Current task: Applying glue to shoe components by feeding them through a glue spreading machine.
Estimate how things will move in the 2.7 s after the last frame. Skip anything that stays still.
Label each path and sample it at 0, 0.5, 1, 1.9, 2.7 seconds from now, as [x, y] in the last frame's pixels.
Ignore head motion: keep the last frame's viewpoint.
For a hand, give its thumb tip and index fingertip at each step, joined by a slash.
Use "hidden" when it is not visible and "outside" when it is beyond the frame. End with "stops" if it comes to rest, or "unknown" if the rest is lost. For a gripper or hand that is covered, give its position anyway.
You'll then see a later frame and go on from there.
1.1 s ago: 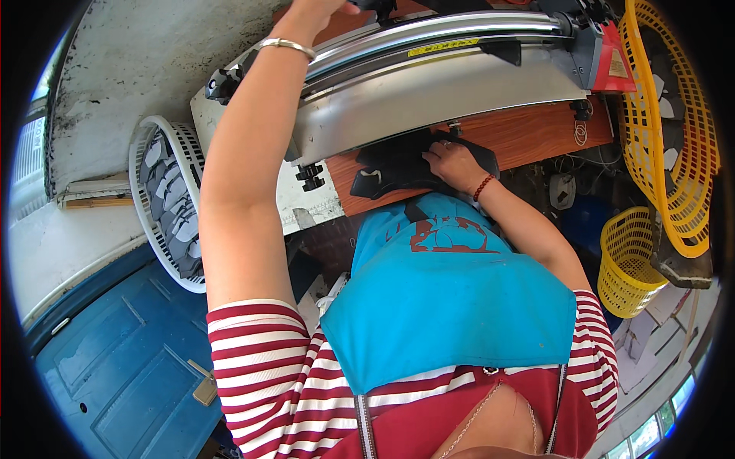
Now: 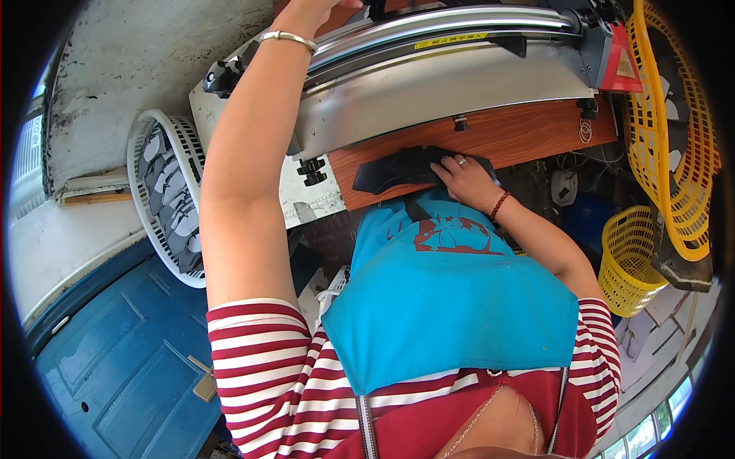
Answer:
bunch of black shoe pieces: [374, 6] [318, 12] outside outside outside
black curved shoe piece: [419, 166] [454, 87] [508, 67] hidden hidden
black curved shoe piece: hidden [421, 164] [411, 163] [453, 64] hidden
left hand: outside [374, 3]/outside outside [387, 15]/[384, 24] outside
right hand: [448, 182]/[437, 165] [509, 123]/[493, 98] [431, 180]/[418, 162] [485, 114]/[479, 99] [493, 184]/[488, 177]

